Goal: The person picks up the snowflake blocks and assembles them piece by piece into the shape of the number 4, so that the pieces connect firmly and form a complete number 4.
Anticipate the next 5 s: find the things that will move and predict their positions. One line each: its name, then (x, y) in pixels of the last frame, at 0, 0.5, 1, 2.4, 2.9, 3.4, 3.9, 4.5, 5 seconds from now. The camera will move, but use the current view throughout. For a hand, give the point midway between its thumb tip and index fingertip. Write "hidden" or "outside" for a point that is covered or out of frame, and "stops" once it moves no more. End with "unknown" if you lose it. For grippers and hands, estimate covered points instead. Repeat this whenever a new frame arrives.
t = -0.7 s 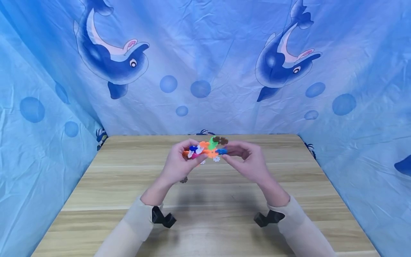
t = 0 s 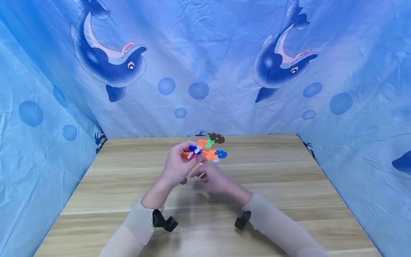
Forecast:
multicolored snowflake block assembly: (195, 149) (198, 151) (200, 152) (199, 144) (200, 143) stops
brown snowflake block: (184, 181) (186, 185) (196, 188) (232, 150) (233, 152) stops
right hand: (189, 181) (179, 187) (190, 191) (226, 149) (232, 153) (231, 155) (229, 156) stops

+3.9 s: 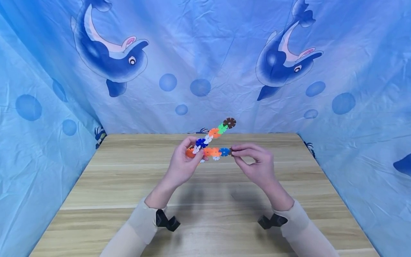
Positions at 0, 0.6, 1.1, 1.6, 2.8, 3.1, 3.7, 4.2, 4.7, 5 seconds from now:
right hand: (230, 155) (230, 158) (230, 158) (232, 157) (233, 156) (237, 155) (236, 160) (235, 152) (223, 150) (213, 156)

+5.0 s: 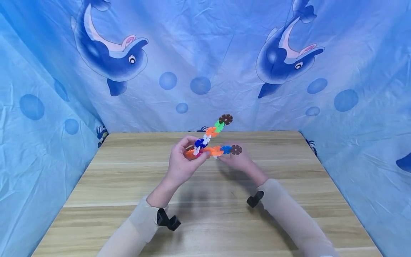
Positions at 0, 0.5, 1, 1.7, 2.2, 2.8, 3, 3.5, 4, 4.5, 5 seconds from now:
brown snowflake block: (236, 150) (236, 150) (236, 150) (234, 151) (232, 148) (232, 148) (232, 149) (233, 151) (234, 153) (236, 150) (228, 146)
white snowflake block: (216, 156) (217, 158) (219, 160) (229, 156) (242, 146) (242, 148) (241, 149) (241, 150) (241, 151) (243, 147) (236, 145)
right hand: (214, 155) (210, 161) (213, 164) (228, 158) (241, 143) (242, 147) (241, 148) (242, 151) (240, 153) (242, 149) (232, 145)

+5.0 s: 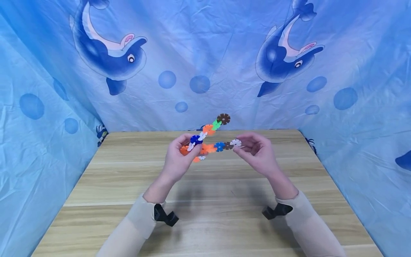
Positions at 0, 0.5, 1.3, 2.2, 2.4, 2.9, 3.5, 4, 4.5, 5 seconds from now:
multicolored snowflake block assembly: (196, 140) (194, 138) (194, 140) (196, 143) (196, 143) (193, 142) (198, 153) (209, 168) (210, 169) (207, 165)
brown snowflake block: (228, 146) (227, 145) (227, 147) (230, 144) (229, 142) (226, 139) (227, 141) (222, 141) (223, 144) (217, 139)
white snowflake block: (236, 144) (235, 143) (234, 146) (238, 142) (237, 139) (233, 135) (232, 133) (223, 132) (223, 135) (218, 130)
white snowflake block: (202, 158) (202, 158) (203, 159) (221, 152) (226, 150) (225, 148) (228, 147) (228, 152) stops
left hand: (197, 144) (195, 142) (195, 143) (202, 146) (203, 146) (200, 144) (207, 150) (214, 157) (215, 152) (210, 147)
right hand: (232, 145) (211, 152) (197, 163) (213, 155) (216, 150) (221, 148) (222, 147) (221, 151) (221, 151) (226, 150)

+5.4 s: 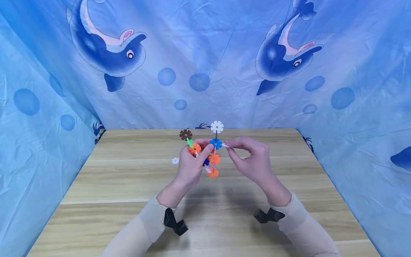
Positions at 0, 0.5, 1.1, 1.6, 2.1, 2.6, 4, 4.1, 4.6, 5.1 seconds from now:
multicolored snowflake block assembly: (206, 162) (206, 163) (206, 164) (184, 155) (185, 154) (192, 155) (197, 157) (198, 157) (202, 159) (202, 159)
light blue snowflake block: (216, 144) (216, 146) (216, 148) (192, 138) (194, 136) (201, 136) (206, 139) (207, 140) (211, 142) (211, 142)
brown snowflake block: (216, 136) (216, 138) (217, 141) (194, 131) (195, 129) (201, 129) (207, 132) (208, 132) (212, 134) (212, 135)
white snowflake block: (217, 127) (218, 130) (219, 133) (194, 122) (196, 121) (202, 120) (207, 124) (208, 124) (213, 126) (213, 127)
white snowflake block: (225, 146) (221, 148) (221, 150) (202, 139) (204, 137) (211, 138) (216, 140) (217, 141) (221, 143) (220, 143)
left hand: (209, 145) (209, 147) (210, 150) (186, 139) (186, 137) (194, 139) (200, 142) (201, 141) (206, 143) (206, 143)
right hand: (223, 147) (220, 150) (219, 154) (210, 148) (190, 162) (193, 163) (226, 140) stops

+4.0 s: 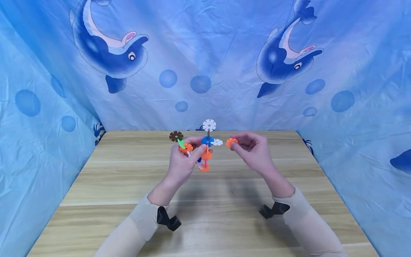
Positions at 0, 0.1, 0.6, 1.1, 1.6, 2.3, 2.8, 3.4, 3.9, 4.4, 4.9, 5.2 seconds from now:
multicolored snowflake block assembly: (199, 158) (200, 159) (204, 161) (204, 161) (202, 161) (202, 156) (195, 148) (195, 125) (187, 124) (185, 122) (184, 125) (189, 130)
light blue snowflake block: (207, 141) (209, 142) (213, 144) (213, 144) (212, 144) (214, 141) (220, 139) (219, 133) (211, 132) (211, 130) (211, 134) (218, 138)
brown snowflake block: (209, 133) (210, 134) (214, 136) (214, 136) (213, 137) (216, 135) (226, 134) (227, 133) (220, 133) (221, 131) (221, 134) (228, 138)
white snowflake block: (209, 126) (210, 126) (215, 127) (215, 129) (214, 129) (218, 127) (233, 129) (235, 131) (228, 132) (230, 129) (231, 133) (238, 137)
orange snowflake block: (232, 143) (233, 143) (234, 146) (233, 146) (230, 147) (230, 144) (229, 148) (220, 147) (210, 146) (210, 143) (211, 147) (217, 147)
orange snowflake block: hidden hidden hidden hidden hidden hidden hidden hidden hidden hidden (193, 164) (206, 166)
left hand: (202, 144) (203, 143) (208, 144) (208, 145) (207, 146) (209, 143) (205, 138) (208, 141) (202, 133) (201, 131) (201, 133) (208, 138)
right hand: (227, 142) (228, 142) (230, 144) (229, 145) (226, 147) (224, 145) (225, 148) (217, 146) (206, 147) (183, 162) (192, 167) (203, 169)

